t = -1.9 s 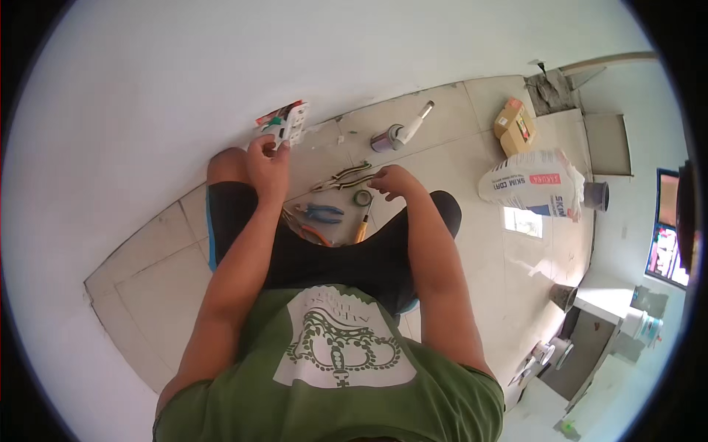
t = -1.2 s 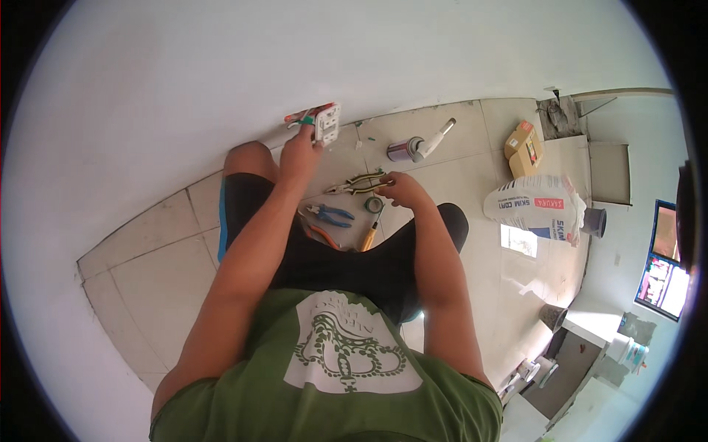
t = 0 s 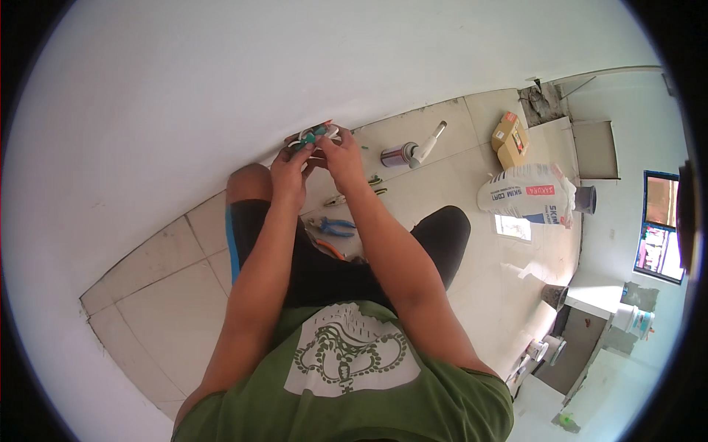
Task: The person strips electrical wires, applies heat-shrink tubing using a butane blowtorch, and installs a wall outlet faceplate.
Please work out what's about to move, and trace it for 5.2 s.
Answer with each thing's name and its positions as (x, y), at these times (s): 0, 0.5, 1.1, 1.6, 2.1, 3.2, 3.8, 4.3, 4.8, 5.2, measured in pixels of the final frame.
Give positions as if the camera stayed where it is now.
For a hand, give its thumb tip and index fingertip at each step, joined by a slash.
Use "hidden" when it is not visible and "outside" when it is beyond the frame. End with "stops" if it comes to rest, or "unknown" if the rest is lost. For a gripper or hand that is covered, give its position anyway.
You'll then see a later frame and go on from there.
left hand: (306, 146)/(303, 141) (303, 145)/(299, 140) (286, 152)/(285, 150) (325, 194)/(324, 188) (336, 191)/(332, 186) (241, 299)/(224, 287) (225, 385)/(213, 371) (229, 418)/(209, 391) outside/(248, 429) outside/(358, 429)
right hand: (318, 135)/(325, 130) (318, 142)/(322, 138) (363, 202)/(369, 207) (379, 212)/(383, 211) (351, 216)/(353, 212) (326, 206)/(330, 204) (433, 406)/(430, 405) (363, 432)/(343, 432) outside outside

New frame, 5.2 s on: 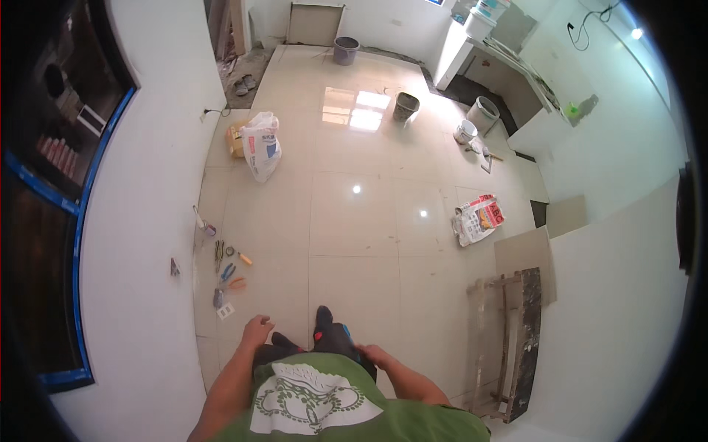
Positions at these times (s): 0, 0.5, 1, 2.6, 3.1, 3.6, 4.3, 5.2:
small matchbox: hidden hidden hidden hidden (279, 315) (270, 310) (268, 308) (207, 257)
left hand: (272, 326)/(265, 322) (234, 388)/(234, 390) (172, 327)/(170, 321) unknown
right hand: (353, 348)/(357, 357) (349, 344)/(349, 342) (339, 343)/(335, 334) (362, 332)/(362, 329) (296, 326)/(292, 316) (288, 321)/(283, 301) (285, 304)/(283, 300) (216, 255)/(216, 252)

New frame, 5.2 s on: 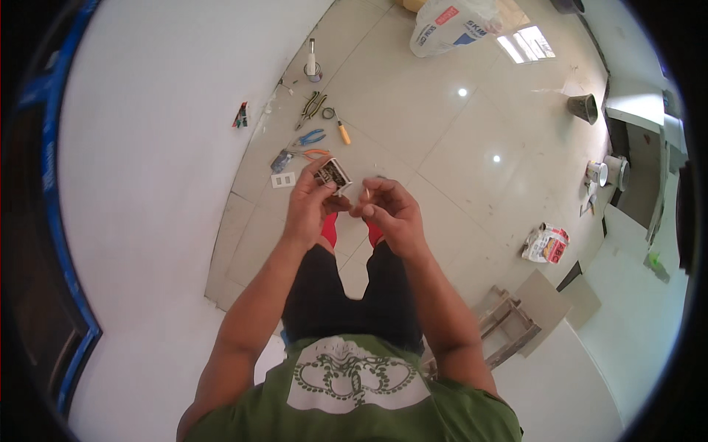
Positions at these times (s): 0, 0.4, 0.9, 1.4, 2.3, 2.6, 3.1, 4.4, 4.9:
small matchbox: (333, 176) (345, 118) (344, 93) (342, 89) (343, 104) stops
wooden matchstick: (366, 196) (358, 107) (352, 88) (359, 70) (325, 34) (320, 33) (348, 38) hidden hidden
left hand: (336, 187)/(332, 160) (345, 121)/(348, 110) (338, 93)/(341, 87) (345, 90)/(338, 82) (312, 80)/(304, 85) (311, 76)/(303, 83) (310, 78)/(303, 83) (278, 123)/(267, 121) (254, 128)/(242, 127)
right hand: (366, 206)/(365, 196) (363, 107)/(361, 103) (360, 82)/(359, 79) (365, 70)/(365, 65) (329, 33)/(329, 37) (326, 33)/(326, 37) (354, 39)/(355, 43) (308, 77)/(326, 52) (311, 73)/(315, 63)

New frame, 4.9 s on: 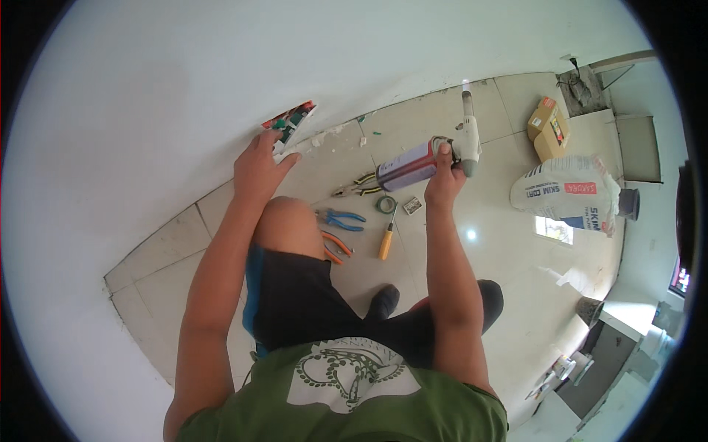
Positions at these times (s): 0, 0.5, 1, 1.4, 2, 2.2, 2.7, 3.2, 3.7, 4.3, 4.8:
butane blowtorch with canister: (434, 158) (357, 178) (342, 175) (340, 176) (391, 173) (374, 180) (340, 174) (412, 172) (355, 182) (340, 180) (397, 173)
left hand: (293, 155)/(278, 138) (291, 153)/(293, 143) (297, 155)/(298, 144) (303, 157)/(302, 146) (301, 154)/(300, 147) (299, 154)/(301, 145) (301, 156)/(300, 146) (287, 151)/(291, 140) stops
right hand: (436, 147)/(446, 138) (352, 164)/(360, 160) (332, 156)/(350, 151) (330, 159)/(349, 153) (381, 149)/(395, 150) (366, 156)/(379, 157) (332, 158)/(351, 152) (408, 147)/(414, 146) (352, 170)/(363, 155) (330, 164)/(348, 146) (390, 154)/(401, 148)

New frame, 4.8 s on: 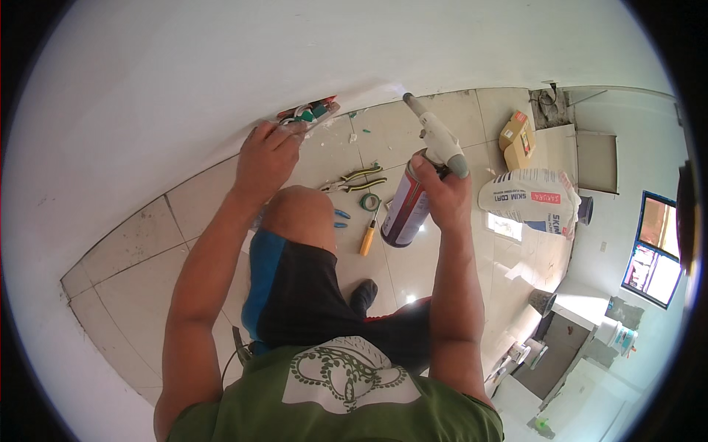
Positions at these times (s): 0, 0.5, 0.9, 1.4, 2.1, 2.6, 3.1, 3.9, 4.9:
butane blowtorch with canister: (421, 181) (375, 183) (375, 182) (415, 179) (379, 179) (429, 187) (415, 180) (384, 186) (399, 185)
left hand: (294, 145)/(299, 137) (294, 145)/(301, 135) (292, 145)/(300, 135) (294, 143)/(298, 138) (294, 142)/(297, 139) (295, 139)/(301, 129) (298, 130)/(304, 134) (309, 123)/(300, 116) (310, 126)/(300, 119)
right hand: (415, 161)/(419, 155) (358, 165)/(367, 148) (358, 164)/(369, 148) (408, 157)/(414, 150) (360, 161)/(370, 143) (433, 168)/(436, 158) (423, 161)/(425, 151) (373, 166)/(378, 154) (396, 159)/(397, 150)

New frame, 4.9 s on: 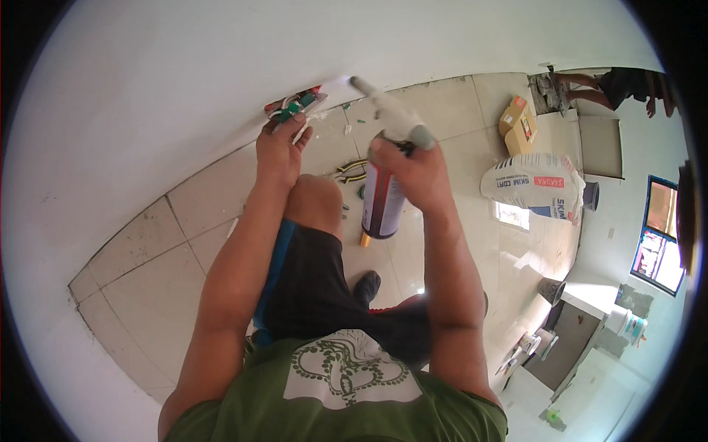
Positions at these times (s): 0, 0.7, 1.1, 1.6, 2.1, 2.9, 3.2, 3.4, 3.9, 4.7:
butane blowtorch with canister: (387, 169) (416, 175) (377, 173) (374, 171) (420, 172) (379, 173) (412, 169) (421, 161) (446, 156) (441, 145)
left hand: (299, 119)/(291, 113) (291, 107)/(285, 103) (297, 112)/(286, 105) (299, 111)/(282, 106) (299, 112)/(284, 107) (297, 113)/(282, 108) (313, 137)/(300, 142) (407, 174)/(374, 156) (439, 179)/(425, 167) (271, 168)/(260, 161)
right hand: (382, 143)/(385, 135) (421, 150)/(423, 138) (359, 150)/(366, 150) (358, 140)/(367, 140) (417, 142)/(418, 130) (365, 144)/(372, 143) (394, 160)/(413, 137) (395, 157)/(440, 138) (425, 145)/(460, 141) (429, 140)/(458, 141)

